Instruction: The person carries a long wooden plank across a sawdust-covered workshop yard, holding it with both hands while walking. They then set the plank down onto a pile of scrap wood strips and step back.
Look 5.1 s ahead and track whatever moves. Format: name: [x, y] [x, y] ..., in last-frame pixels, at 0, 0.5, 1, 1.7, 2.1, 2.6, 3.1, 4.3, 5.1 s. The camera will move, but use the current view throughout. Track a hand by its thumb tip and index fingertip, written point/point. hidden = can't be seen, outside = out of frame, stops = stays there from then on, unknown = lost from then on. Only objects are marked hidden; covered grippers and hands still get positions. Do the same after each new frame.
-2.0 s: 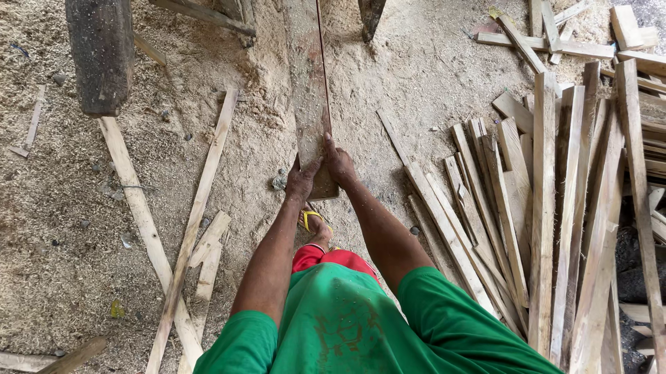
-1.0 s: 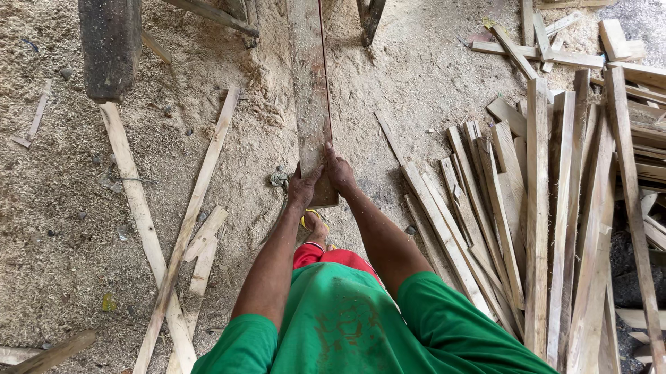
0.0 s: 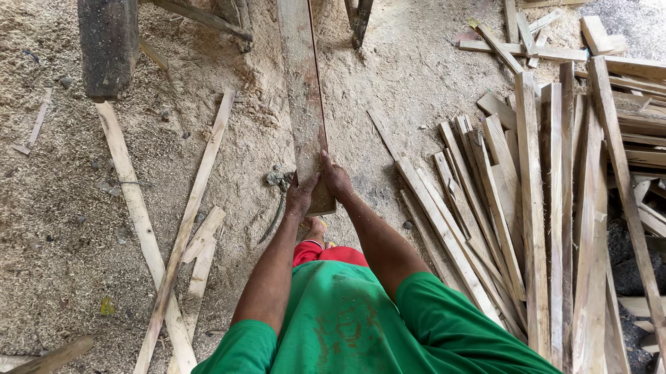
long wooden plank: [305, 102] [307, 108] [309, 115] [313, 128] [313, 136] [314, 145] [317, 158] [322, 175] [322, 183]
thin wooden strip: [322, 93] [323, 99] [326, 107] [330, 118] [331, 126] [332, 136] [335, 150] [338, 163] [340, 172]
left hand: [317, 176]/[310, 167] [319, 182]/[312, 173] [322, 190]/[312, 180] [326, 200]/[317, 188] [326, 208]/[319, 196] [327, 218]/[320, 205] [330, 227]/[322, 214] [335, 250]/[327, 235] [338, 260]/[327, 243]
right hand: [323, 151]/[322, 170] [324, 157]/[325, 178] [327, 165]/[328, 184] [331, 176]/[330, 195] [332, 183]/[332, 203] [334, 193]/[332, 208] [336, 202]/[333, 218] [340, 222]/[335, 238] [343, 234]/[338, 245]

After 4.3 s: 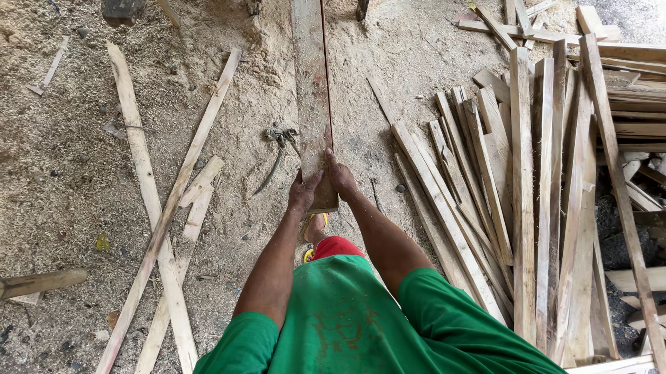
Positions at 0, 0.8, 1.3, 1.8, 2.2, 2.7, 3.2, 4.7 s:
long wooden plank: [313, 102] [311, 105] [312, 108] [313, 114] [312, 118] [314, 139] [305, 180] [308, 202]
thin wooden strip: [330, 93] [331, 100] [332, 105] [332, 114] [333, 123] [333, 148] [354, 202] [376, 265]
left hand: [321, 173]/[316, 165] [324, 183]/[315, 172] [323, 189]/[316, 179] [323, 199]/[317, 187] [325, 210]/[317, 197] [325, 234]/[318, 219] [316, 271]/[313, 260] [318, 302]/[323, 286]
right hand: [329, 149]/[324, 173] [330, 159]/[326, 181] [330, 166]/[326, 189] [331, 175]/[326, 195] [332, 186]/[328, 205] [330, 210]/[327, 228] [353, 275]/[355, 270] outside

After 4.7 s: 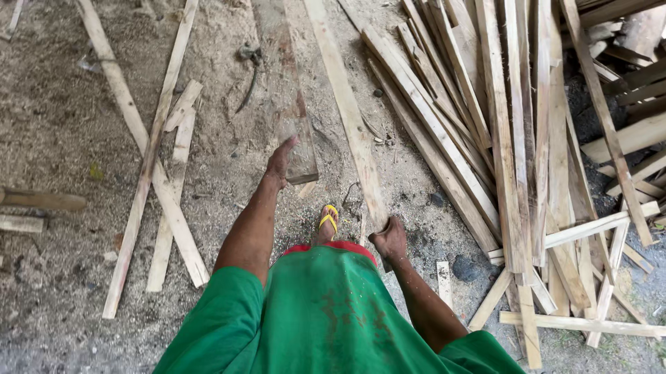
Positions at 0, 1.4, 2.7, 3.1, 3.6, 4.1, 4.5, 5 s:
long wooden plank: [283, 89] [278, 83] outside outside stops
thin wooden strip: [349, 112] [84, 113] [84, 113] [84, 113] [84, 113] [84, 113] hidden hidden
left hand: [295, 137]/[302, 137] [295, 159]/[315, 166] outside outside outside outside outside outside
right hand: [372, 236]/[386, 226] [304, 165]/[309, 173] outside outside outside outside outside outside

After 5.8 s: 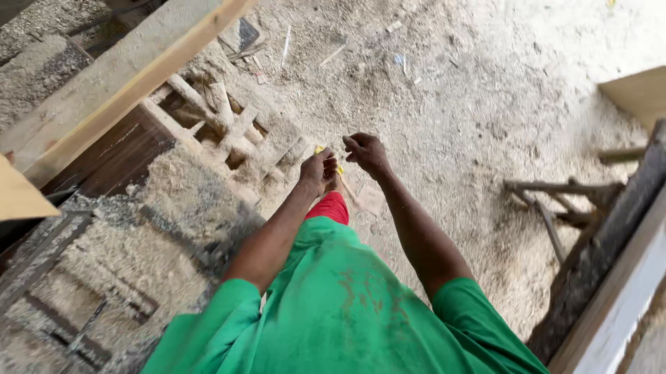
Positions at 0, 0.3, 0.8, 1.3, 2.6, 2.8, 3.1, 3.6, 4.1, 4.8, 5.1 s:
long wooden plank: [109, 88] [109, 88] [109, 88] [179, 48] outside outside outside outside outside outside outside
left hand: [330, 144]/[333, 152] [322, 56]/[328, 67] outside/[277, 17] outside/[251, 8] outside outside outside outside outside outside outside
right hand: [341, 135]/[342, 141] [346, 29]/[349, 50] outside outside outside outside outside outside outside unknown

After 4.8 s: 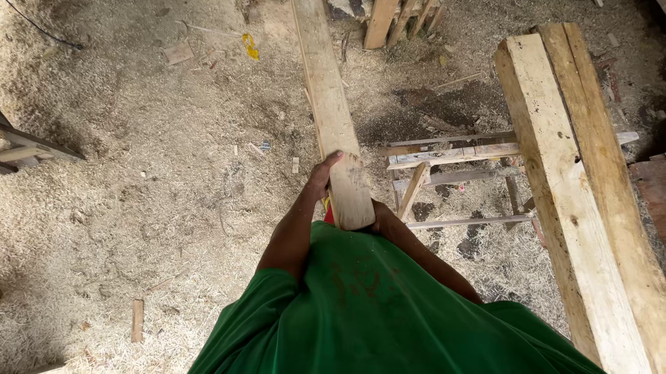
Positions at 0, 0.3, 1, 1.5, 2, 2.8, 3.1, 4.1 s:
long wooden plank: [331, 112] [328, 121] [329, 95] [321, 112] [325, 108] [325, 105] [324, 100] [312, 105]
left hand: [343, 149]/[350, 156] [337, 155]/[344, 160] [340, 133]/[346, 137] [329, 158]/[337, 163] [331, 144]/[338, 152] [330, 130]/[337, 137] [330, 130]/[332, 134] [316, 134]/[323, 141]

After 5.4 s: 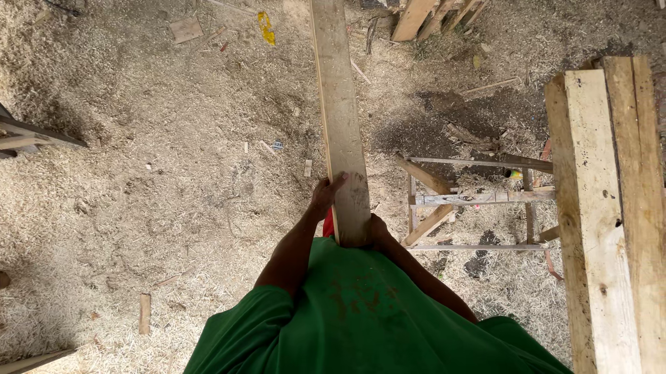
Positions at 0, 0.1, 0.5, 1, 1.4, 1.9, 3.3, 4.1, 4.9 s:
long wooden plank: [340, 119] [340, 117] [339, 114] [338, 114] [340, 112] [342, 111] [341, 95] [347, 103] [341, 76]
left hand: [345, 174]/[347, 177] [345, 173]/[345, 175] [344, 166]/[345, 171] [342, 160]/[339, 169] [343, 158]/[340, 167] [347, 157]/[343, 167] [343, 143]/[343, 157] [353, 147]/[346, 161] [345, 132]/[341, 148]
right hand: [350, 243]/[362, 216] [347, 238]/[358, 212] [351, 216]/[358, 205] [345, 219]/[354, 202] [344, 209]/[350, 201] [359, 204]/[362, 202] [362, 185]/[356, 186] [378, 188]/[368, 193] [359, 176]/[359, 180]

